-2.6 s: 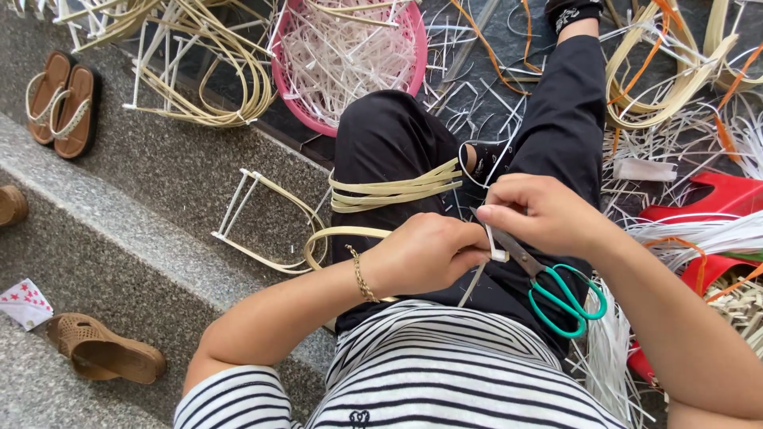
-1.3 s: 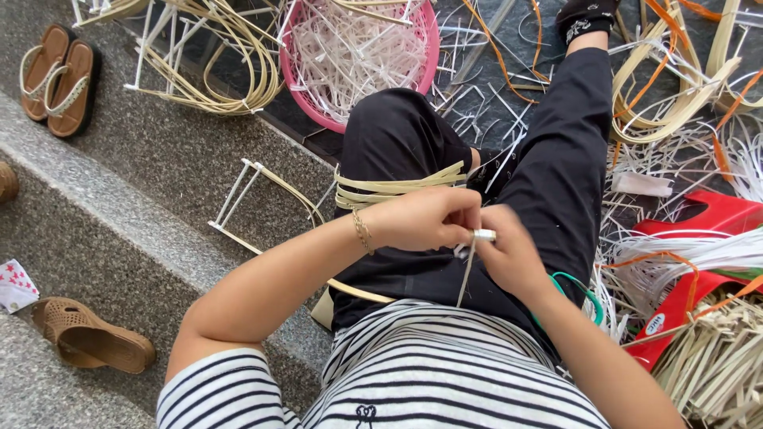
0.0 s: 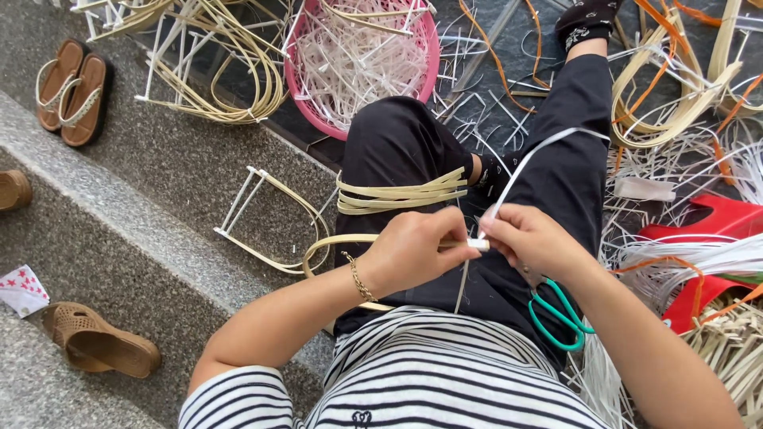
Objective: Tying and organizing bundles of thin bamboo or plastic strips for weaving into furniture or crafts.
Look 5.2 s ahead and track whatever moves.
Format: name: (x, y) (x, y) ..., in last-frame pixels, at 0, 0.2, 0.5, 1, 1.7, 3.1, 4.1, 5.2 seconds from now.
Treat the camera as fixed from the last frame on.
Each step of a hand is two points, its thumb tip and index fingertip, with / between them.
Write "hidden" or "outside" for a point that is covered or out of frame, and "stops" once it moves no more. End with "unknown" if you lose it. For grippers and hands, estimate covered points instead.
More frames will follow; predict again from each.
bent bamboo strip frame: (352, 240) (354, 237) (341, 229) (351, 215) (467, 234) (454, 230) (449, 220) (453, 217)
white plastic wrapping strip: (525, 161) (498, 125) (530, 230) (583, 228) (554, 127) (580, 194) (463, 233) (474, 215)
left hand: (475, 257)/(457, 243) (470, 254)/(470, 245) (462, 235)/(465, 225) (454, 230)/(468, 222) (440, 185)/(442, 185) (415, 200)/(404, 194) (427, 219)/(422, 210) (430, 225)/(424, 221)
right hand: (485, 220)/(483, 237) (476, 208)/(476, 214) (462, 279)/(453, 261) (461, 202)/(445, 228) (495, 160)/(463, 159) (448, 186)/(426, 176) (477, 244)/(460, 240) (475, 234)/(479, 239)

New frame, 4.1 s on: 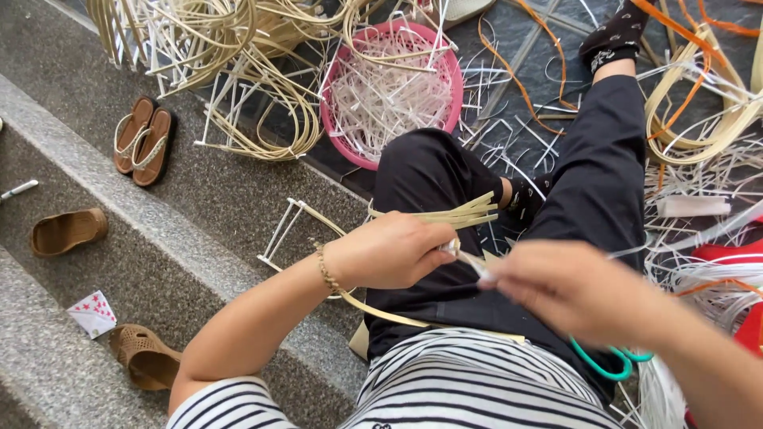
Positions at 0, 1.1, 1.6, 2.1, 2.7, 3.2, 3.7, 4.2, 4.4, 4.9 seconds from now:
bent bamboo strip frame: (472, 262) (476, 259) (477, 254) (492, 289) (495, 281) (482, 254) (483, 286) (504, 256) (513, 295) (509, 293)
white plastic wrapping strip: (486, 275) (498, 257) (520, 260) (508, 242) (485, 234) (597, 256) (548, 246) (489, 281) (474, 270) (487, 242)
left hand: (449, 262)/(445, 252) (453, 267)/(448, 262) (455, 264)/(446, 252) (458, 274)/(462, 266) (462, 273)/(454, 267) (452, 263)/(437, 251) (436, 278)/(425, 263) (461, 256)/(453, 251) (467, 276)/(466, 271) (470, 286)/(474, 271)
right hand: (500, 287)/(484, 282) (499, 277)/(505, 282) (523, 276)/(505, 282) (520, 229)/(508, 209) (500, 237)/(497, 253) (473, 318)/(458, 298) (588, 211)/(567, 203) (504, 305)/(491, 315) (484, 258)/(469, 262) (498, 244)/(494, 258)

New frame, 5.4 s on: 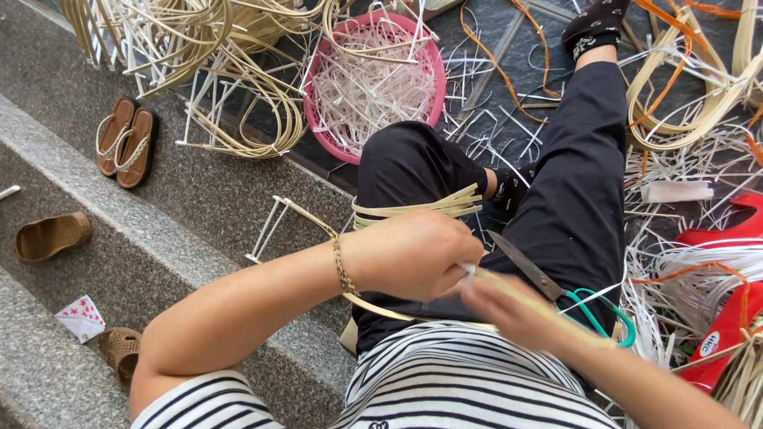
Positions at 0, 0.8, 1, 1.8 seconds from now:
bent bamboo strip frame: (495, 282) (509, 278) (502, 282) (509, 291)
white plastic wrapping strip: (584, 299) (469, 292) (489, 228) (475, 271)
right hand: (470, 290)/(464, 295) (472, 333)/(454, 327) (501, 233)/(498, 243) (475, 261)/(469, 274)

